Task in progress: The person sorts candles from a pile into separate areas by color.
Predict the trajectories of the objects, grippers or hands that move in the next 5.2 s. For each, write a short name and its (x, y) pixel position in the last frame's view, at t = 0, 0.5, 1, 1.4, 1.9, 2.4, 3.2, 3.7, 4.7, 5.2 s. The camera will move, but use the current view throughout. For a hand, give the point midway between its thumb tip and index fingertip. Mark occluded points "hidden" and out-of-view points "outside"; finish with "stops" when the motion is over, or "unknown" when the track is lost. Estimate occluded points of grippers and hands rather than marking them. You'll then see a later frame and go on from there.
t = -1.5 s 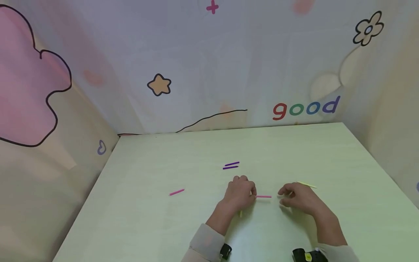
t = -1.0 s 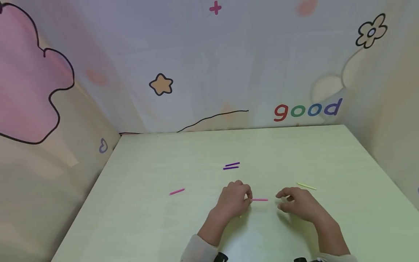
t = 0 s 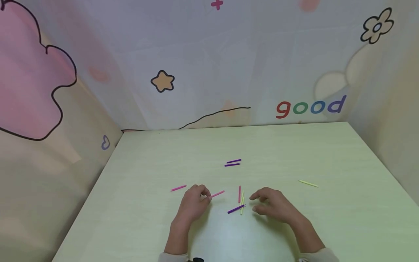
pink candle: (217, 194) (200, 193) (187, 193) (180, 193) (177, 196) (175, 196) (175, 197) (175, 197) hidden hidden
yellow candle: (242, 207) (242, 207) (243, 208) (244, 206) (248, 203) (245, 203) (242, 199) (242, 202) (244, 203) (245, 204)
left hand: (212, 193) (197, 193) (185, 194) (179, 194) (174, 195) (173, 196) (174, 197) (173, 197) (194, 194) (201, 195)
right hand: (252, 199) (244, 200) (244, 202) (246, 198) (250, 195) (251, 196) (249, 197) (249, 197) (251, 198) (253, 198)

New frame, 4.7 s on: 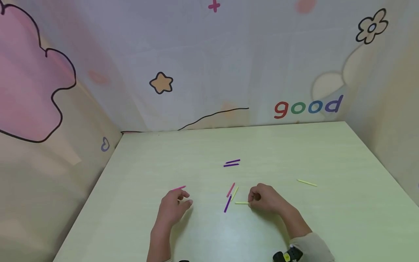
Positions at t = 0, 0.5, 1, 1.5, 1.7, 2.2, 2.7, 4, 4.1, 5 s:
yellow candle: (243, 203) (244, 204) (246, 204) (245, 204) (246, 203) (246, 203) (247, 203) (255, 199) (258, 197) (287, 190)
left hand: (193, 195) (200, 195) (211, 199) (220, 200) (223, 201) (227, 204) (224, 205) (219, 205) stops
right hand: (250, 198) (252, 198) (253, 199) (253, 199) (254, 198) (253, 198) (254, 198) (263, 194) (266, 193) (292, 188)

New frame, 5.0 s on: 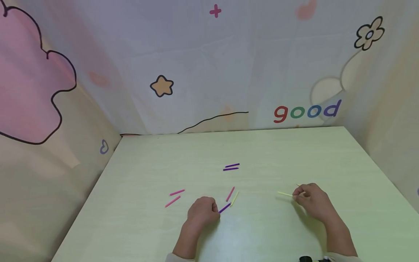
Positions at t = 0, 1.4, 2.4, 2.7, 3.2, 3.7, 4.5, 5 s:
yellow candle: (286, 194) (310, 194) (313, 193) stops
right hand: (291, 192) (313, 192) (316, 192) (317, 192) (311, 187) (301, 187) (275, 187) (262, 189)

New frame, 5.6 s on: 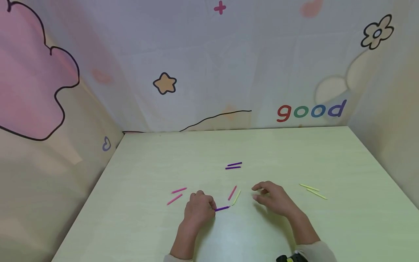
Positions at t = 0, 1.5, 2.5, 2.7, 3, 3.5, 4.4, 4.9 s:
purple candle: (221, 209) (222, 209) (218, 204) (218, 199) (218, 195) (222, 187) (227, 174) (227, 171)
left hand: (216, 206) (215, 207) (212, 201) (212, 197) (212, 191) (216, 184) (221, 171) (221, 168)
right hand: (253, 189) (242, 189) (243, 191) (243, 192) stops

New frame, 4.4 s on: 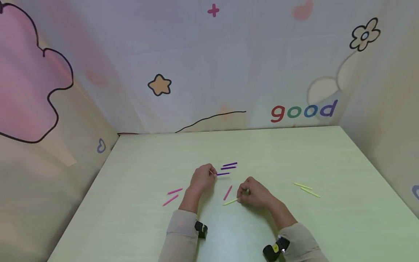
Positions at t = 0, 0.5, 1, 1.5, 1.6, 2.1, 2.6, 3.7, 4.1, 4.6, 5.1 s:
left hand: (217, 171) (217, 169) (218, 169) (217, 168) (218, 168) (218, 169) (219, 173) (224, 188) (225, 191) stops

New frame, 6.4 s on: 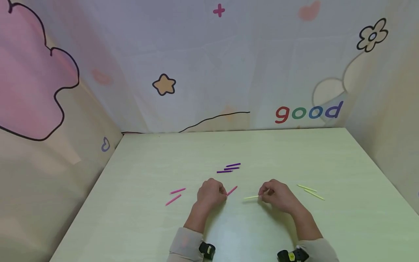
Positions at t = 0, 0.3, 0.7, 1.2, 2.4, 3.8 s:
yellow candle: (252, 197) (258, 194) (270, 193) (280, 194) (312, 196) (314, 198)
right hand: (260, 192) (266, 190) (277, 190) (285, 191) (316, 192) (315, 190)

